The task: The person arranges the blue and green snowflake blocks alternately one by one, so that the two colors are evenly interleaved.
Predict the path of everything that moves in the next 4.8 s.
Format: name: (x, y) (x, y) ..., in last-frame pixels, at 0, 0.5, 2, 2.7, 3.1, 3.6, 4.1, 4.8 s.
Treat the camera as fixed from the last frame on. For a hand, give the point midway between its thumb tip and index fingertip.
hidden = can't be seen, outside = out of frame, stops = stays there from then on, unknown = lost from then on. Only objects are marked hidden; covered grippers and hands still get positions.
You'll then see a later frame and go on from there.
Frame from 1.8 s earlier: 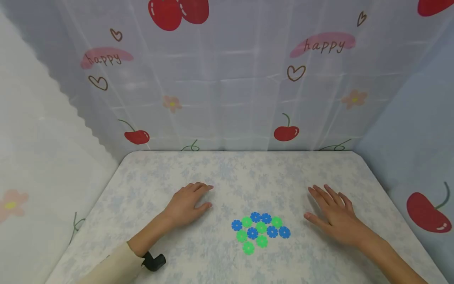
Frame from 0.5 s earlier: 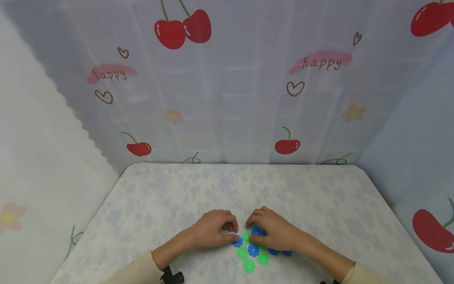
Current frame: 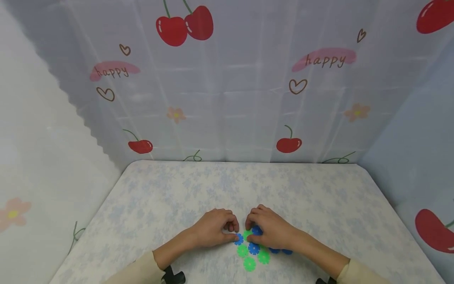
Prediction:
blue snowflake block: (238, 239) (239, 238) (224, 218) (214, 197) (213, 193) stops
green snowflake block: (248, 235) (249, 234) (247, 221) (240, 204) (237, 201) (234, 198) (227, 195) (220, 194)
left hand: (240, 236) (240, 238) (225, 214) (215, 194) (212, 190) (214, 190) stops
right hand: (249, 235) (251, 234) (249, 217) (243, 202) (240, 199) (238, 196) (230, 193) (223, 191)

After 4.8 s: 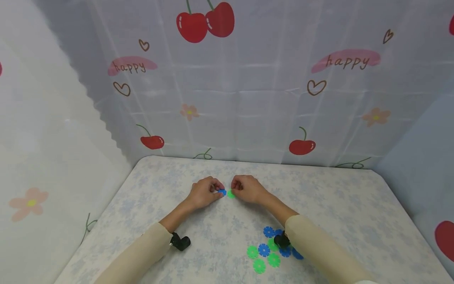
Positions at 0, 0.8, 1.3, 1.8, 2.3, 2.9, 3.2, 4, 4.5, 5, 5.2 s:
blue snowflake block: (269, 232) (269, 232) (269, 232) (269, 232) (269, 232) (269, 232) (269, 232) (268, 231) (269, 229) (266, 222) (265, 219)
right hand: (234, 191) (233, 194) (234, 193) (247, 213) (268, 224) (273, 234) (272, 232) (272, 232) (273, 226) (271, 220) (269, 217)

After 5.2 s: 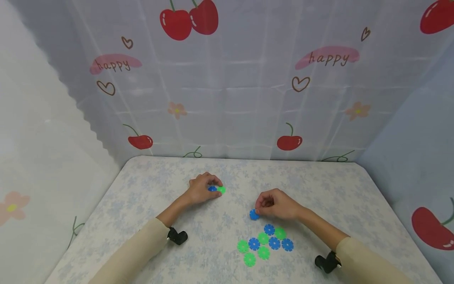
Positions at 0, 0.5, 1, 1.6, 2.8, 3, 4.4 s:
blue snowflake block: (254, 215) (248, 208) (244, 199) (237, 192) (230, 191) stops
right hand: (258, 212) (252, 206) (248, 197) (241, 190) (232, 191) (232, 191) (244, 207)

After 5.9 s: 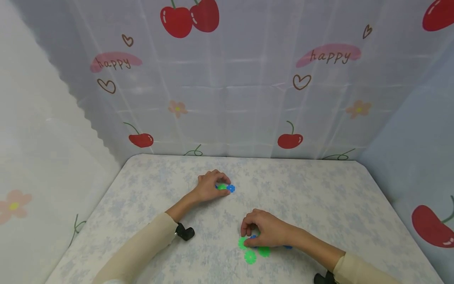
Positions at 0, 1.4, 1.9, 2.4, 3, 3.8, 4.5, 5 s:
green snowflake block: (243, 243) (244, 235) (243, 218) (245, 204) (245, 196) (240, 189) stops
right hand: (245, 242) (246, 231) (246, 215) (247, 199) (248, 193) (244, 186) (242, 190) (242, 189)

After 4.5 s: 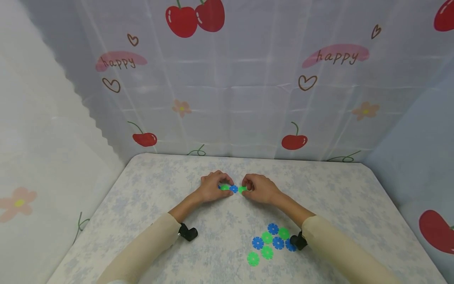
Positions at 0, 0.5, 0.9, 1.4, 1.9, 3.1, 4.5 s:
blue snowflake block: (273, 229) (273, 229) (273, 229) (273, 229) (273, 229) (274, 223) (260, 203)
left hand: (234, 189) (234, 189) (235, 189) (240, 190) stops
right hand: (245, 191) (245, 190) (248, 193) (258, 209) (269, 224) (276, 222) (263, 202)

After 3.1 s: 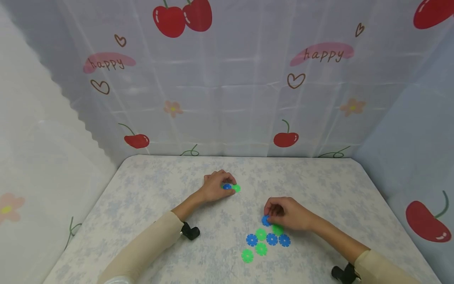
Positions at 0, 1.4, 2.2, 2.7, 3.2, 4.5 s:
blue snowflake block: (267, 220) (253, 201) (247, 191) stops
right hand: (269, 218) (256, 199) (248, 188) (248, 188) (247, 189) (260, 226)

